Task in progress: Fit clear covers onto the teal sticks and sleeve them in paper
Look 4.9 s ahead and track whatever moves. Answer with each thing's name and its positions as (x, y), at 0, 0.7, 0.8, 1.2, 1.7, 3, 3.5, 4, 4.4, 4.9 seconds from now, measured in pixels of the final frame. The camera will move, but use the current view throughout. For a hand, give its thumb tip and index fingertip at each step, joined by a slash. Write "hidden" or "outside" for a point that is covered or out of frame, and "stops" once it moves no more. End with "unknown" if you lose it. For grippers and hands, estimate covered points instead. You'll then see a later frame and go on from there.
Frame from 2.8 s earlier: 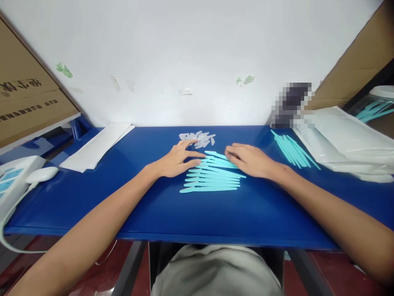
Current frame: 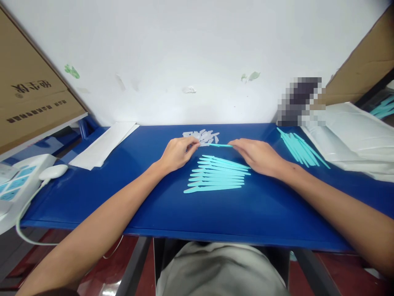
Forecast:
teal stick: (222, 160) (222, 160) (222, 160) (221, 160) (226, 143) (225, 151) stops
teal stick: hidden hidden hidden hidden hidden hidden (224, 158) (224, 157) (229, 141) (219, 147)
clear plastic cover: (204, 145) (211, 151) (211, 151) (211, 151) (211, 151) hidden hidden hidden hidden hidden
clear plastic cover: hidden hidden hidden (199, 152) (201, 149) (211, 150) stops
left hand: (197, 146)/(199, 147) (198, 150)/(203, 143) (199, 151)/(202, 147) (197, 152)/(196, 153) (199, 148)/(199, 149) (195, 146)/(198, 137) (195, 152)/(198, 153) (196, 155)/(199, 146) (196, 150)/(193, 152) (197, 148)/(196, 147)
right hand: (235, 148)/(228, 147) (232, 151)/(233, 151) (233, 152)/(235, 151) (231, 162)/(233, 165) (241, 144)/(242, 151) (234, 153)/(233, 156) (235, 164)/(235, 168) (240, 164)/(243, 166) (241, 145)/(235, 143) (234, 149)/(228, 148)

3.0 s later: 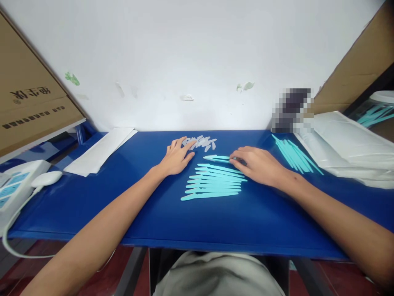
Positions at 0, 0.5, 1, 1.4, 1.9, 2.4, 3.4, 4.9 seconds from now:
teal stick: hidden (221, 164) (221, 163) (226, 147) (217, 153) (216, 156) (223, 156) (223, 156)
teal stick: hidden hidden hidden (220, 173) (220, 173) (220, 173) (218, 171) (219, 150)
clear plastic cover: hidden (194, 154) (194, 158) (193, 154) (198, 152) (201, 155) (210, 155) (210, 155)
clear plastic cover: hidden hidden hidden hidden hidden hidden (195, 160) (195, 145)
left hand: (193, 152)/(196, 143) (193, 159)/(196, 159) (194, 161)/(196, 152) (194, 156)/(191, 158) (194, 155)/(194, 154) (201, 157)/(201, 152) (196, 163)/(197, 160) (192, 148)/(194, 146)
right hand: (231, 160)/(231, 163) (232, 171)/(232, 174) (237, 171)/(240, 172) (237, 152)/(232, 150) (231, 155)/(225, 155) (228, 157)/(223, 157) (232, 175)/(234, 177) (233, 152)/(236, 158)

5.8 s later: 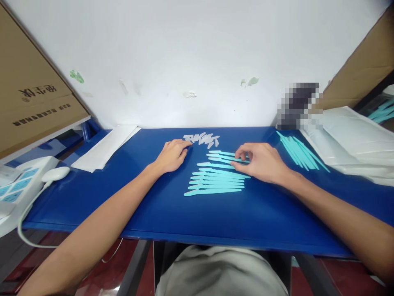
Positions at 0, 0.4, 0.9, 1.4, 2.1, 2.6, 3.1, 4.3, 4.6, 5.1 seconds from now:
teal stick: (223, 173) (222, 172) (228, 161) (221, 149) (220, 154) (225, 153) (225, 153) hidden hidden hidden
teal stick: hidden hidden (219, 176) (219, 176) (219, 176) (219, 176) (219, 175) (220, 153) (220, 153) (222, 158)
clear plastic cover: hidden hidden (191, 145) (196, 142) (202, 151) (213, 151) (213, 151) hidden hidden hidden
clear plastic cover: hidden hidden hidden hidden hidden hidden hidden (194, 147) (196, 148) (206, 154)
left hand: (186, 149)/(193, 145) (190, 152)/(195, 147) (194, 150)/(192, 149) (194, 145)/(198, 139) (203, 154)/(206, 150) (190, 150)/(195, 141) (188, 150)/(194, 145) (197, 149)/(195, 147) (198, 151)/(197, 148) (204, 158)/(208, 152)
right hand: (234, 161)/(238, 161) (234, 174)/(235, 176) (241, 170)/(248, 174) (234, 157)/(237, 160) (233, 156)/(235, 162) (232, 166)/(240, 169) (234, 178)/(237, 180) (233, 159)/(236, 162) (233, 158)/(235, 161) (233, 163)/(237, 166)

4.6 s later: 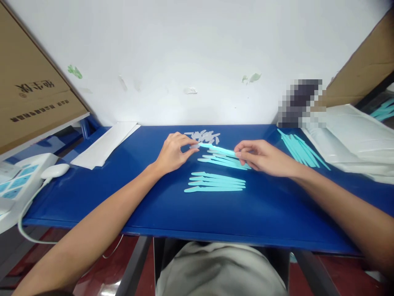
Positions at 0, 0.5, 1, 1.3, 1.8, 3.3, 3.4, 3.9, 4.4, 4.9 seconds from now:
teal stick: (219, 177) (219, 177) (216, 175) (218, 174) (227, 171) stops
teal stick: (217, 181) (217, 181) (217, 181) (217, 181) (217, 181) (217, 181) (217, 181) (218, 178) (221, 148) (220, 148)
clear plastic cover: (196, 146) (206, 152) hidden hidden hidden hidden hidden hidden hidden hidden
clear plastic cover: hidden hidden hidden (201, 144) (199, 152) (207, 152) hidden hidden hidden hidden
left hand: (199, 148)/(197, 145) (205, 156)/(209, 149) (198, 152)/(204, 146) (196, 150)/(201, 146) (195, 153)/(197, 155) (207, 159)/(209, 150) (201, 152)/(204, 144) (193, 151)/(196, 152) (195, 142)/(195, 145) (197, 143)/(199, 145)
right hand: (233, 155)/(236, 158) (234, 161)/(238, 164) (231, 178)/(234, 178) (237, 179)/(240, 180) (243, 161)/(247, 164) (233, 161)/(236, 165) (231, 172)/(233, 173) (238, 180)/(240, 182) (238, 154)/(238, 157) (237, 152)/(239, 156)

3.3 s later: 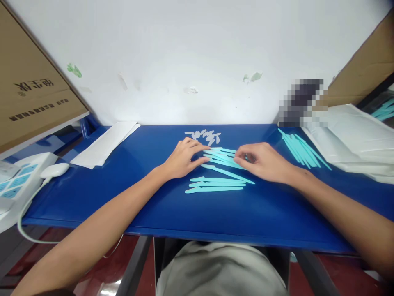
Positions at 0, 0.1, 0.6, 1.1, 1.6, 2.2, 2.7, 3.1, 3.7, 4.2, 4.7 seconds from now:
teal stick: (218, 180) (218, 180) (218, 178) (221, 148) (221, 148) (222, 152) hidden hidden hidden hidden hidden
teal stick: (217, 184) (217, 184) (217, 184) (217, 184) (217, 184) (217, 184) (217, 184) (219, 176) (224, 146) stops
teal stick: (214, 189) (214, 189) (214, 189) (214, 189) (214, 189) (214, 189) (214, 189) (216, 180) (226, 144) stops
clear plastic cover: hidden hidden (197, 148) (195, 141) (199, 144) (208, 151) hidden hidden hidden hidden hidden
clear plastic cover: hidden hidden hidden hidden hidden hidden hidden (198, 150) (197, 144) (197, 143) (195, 140)
left hand: (208, 158)/(210, 149) (201, 151)/(204, 144) (193, 151)/(196, 152) (195, 141)/(196, 145) (197, 142)/(199, 145) (205, 148)/(206, 152) (196, 150)/(202, 141) (196, 151)/(201, 148) (194, 144)/(193, 146) (194, 142)/(192, 143) (197, 143)/(194, 140)
right hand: (234, 161)/(236, 165) (231, 172)/(234, 173) (239, 180)/(241, 182) (239, 153)/(239, 157) (238, 152)/(240, 156) (236, 159)/(237, 162) (228, 187)/(230, 184) (229, 177)/(234, 179) (235, 150)/(240, 153) (234, 151)/(241, 152) (233, 152)/(241, 154)

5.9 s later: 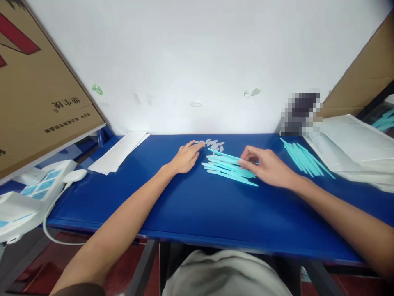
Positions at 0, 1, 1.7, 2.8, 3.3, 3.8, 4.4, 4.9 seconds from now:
white paper sleeve: (118, 152) (118, 152) (118, 152) (118, 152) (118, 152) (118, 152) (116, 153) (127, 140)
bunch of capped teal sticks: hidden hidden hidden hidden hidden (227, 168) (226, 169) (260, 142)
teal stick: (228, 156) (230, 168) (227, 156) (226, 154) (226, 155) hidden hidden hidden
clear plastic cover: hidden (194, 156) (204, 157) (205, 152) (207, 153) hidden hidden hidden
left hand: (198, 152)/(205, 145) (198, 154)/(198, 149) (202, 157)/(204, 154) (202, 153)/(202, 154) (204, 153)/(203, 155) (214, 159)/(216, 154) (150, 139)/(140, 133) (146, 139)/(129, 129)
right hand: (237, 162)/(243, 164) (242, 165)/(246, 170) (238, 159)/(239, 163) (240, 157)/(239, 160) (241, 158)/(239, 160) (230, 173)/(231, 154) (229, 173)/(227, 171) (237, 146)/(245, 152)

